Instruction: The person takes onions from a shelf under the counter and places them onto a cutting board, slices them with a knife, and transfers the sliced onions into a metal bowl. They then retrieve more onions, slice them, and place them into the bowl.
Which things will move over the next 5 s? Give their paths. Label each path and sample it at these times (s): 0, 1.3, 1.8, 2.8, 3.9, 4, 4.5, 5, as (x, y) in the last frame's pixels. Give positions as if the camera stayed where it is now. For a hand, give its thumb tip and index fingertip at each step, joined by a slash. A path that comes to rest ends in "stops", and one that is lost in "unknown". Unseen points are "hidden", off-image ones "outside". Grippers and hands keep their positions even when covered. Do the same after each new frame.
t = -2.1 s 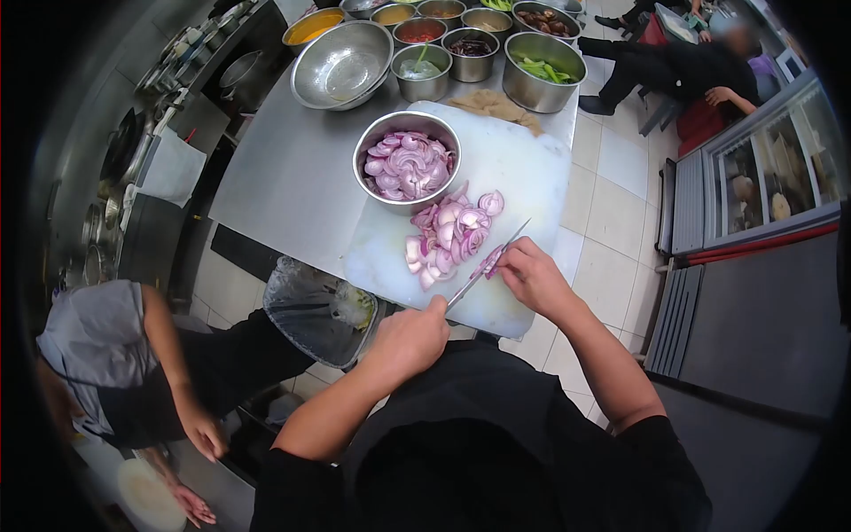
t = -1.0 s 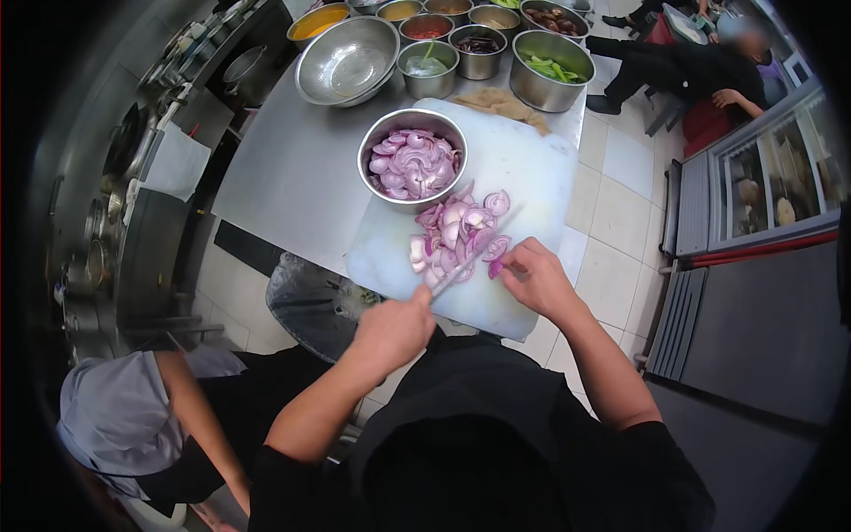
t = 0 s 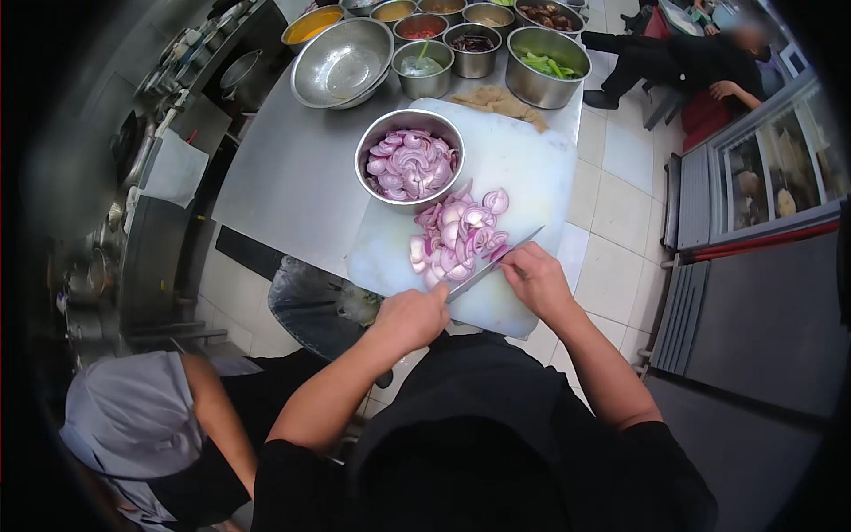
yellow-handled knife: (473, 279) (457, 354) (495, 324) (455, 343) (485, 337) (482, 333) (529, 276) (497, 299)
pile of red onion slices: (455, 237) (451, 235) (458, 217) (481, 217) (515, 236) (512, 247) (512, 200) (396, 178)
left hand: (441, 310)/(432, 300) (455, 364)/(461, 357) (495, 331)/(498, 323) (482, 373)/(460, 366) (500, 361)/(488, 355) (495, 362)/(491, 358) (532, 290)/(526, 300) (513, 325)/(505, 330)
right hand: (506, 267)/(507, 261) (447, 294)/(433, 225) (469, 240)/(467, 221) (432, 133)/(422, 123) (522, 263)/(484, 200) (518, 281)/(478, 221) (494, 207)/(492, 191) (392, 159)/(386, 143)

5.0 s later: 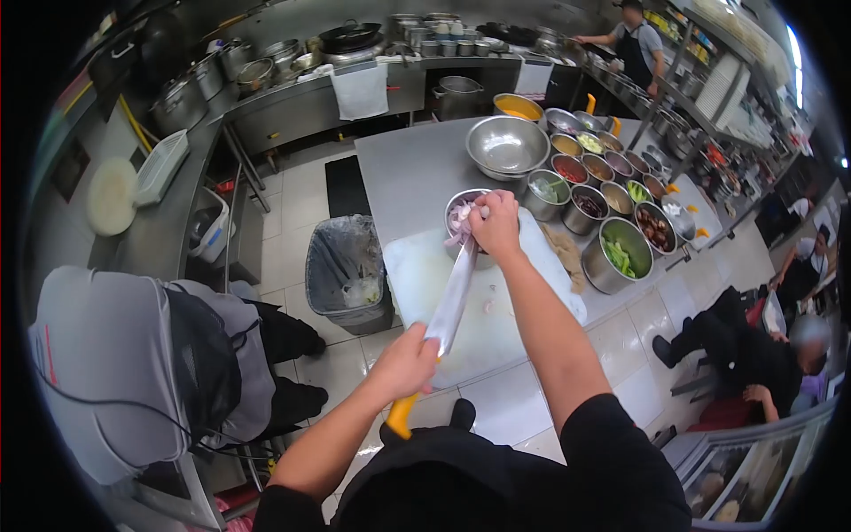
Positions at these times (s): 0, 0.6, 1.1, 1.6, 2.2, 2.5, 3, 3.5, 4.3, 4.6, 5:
yellow-handled knife: (444, 322) (368, 305) (396, 316) (405, 369) (390, 357) (394, 349) (412, 353) (454, 377) (389, 361) (435, 334) (470, 297)
left hand: (436, 342)/(429, 347) (361, 339)/(352, 334) (389, 351)/(381, 340) (389, 386)/(391, 393) (361, 369)/(367, 368) (367, 366)/(372, 368) (396, 374)/(396, 380) (444, 392)/(438, 400) (367, 380)/(364, 385) (402, 354)/(411, 340) (444, 310)/(450, 282)
right hand: (474, 212)/(480, 202) (492, 207)/(497, 195) (497, 299)/(500, 283) (393, 238)/(394, 232) (433, 264)/(434, 258) (502, 298)/(509, 290) (503, 322)/(517, 298) (497, 328)/(496, 318) (516, 240)/(526, 231) (475, 231)/(474, 224) (493, 210)/(487, 201)

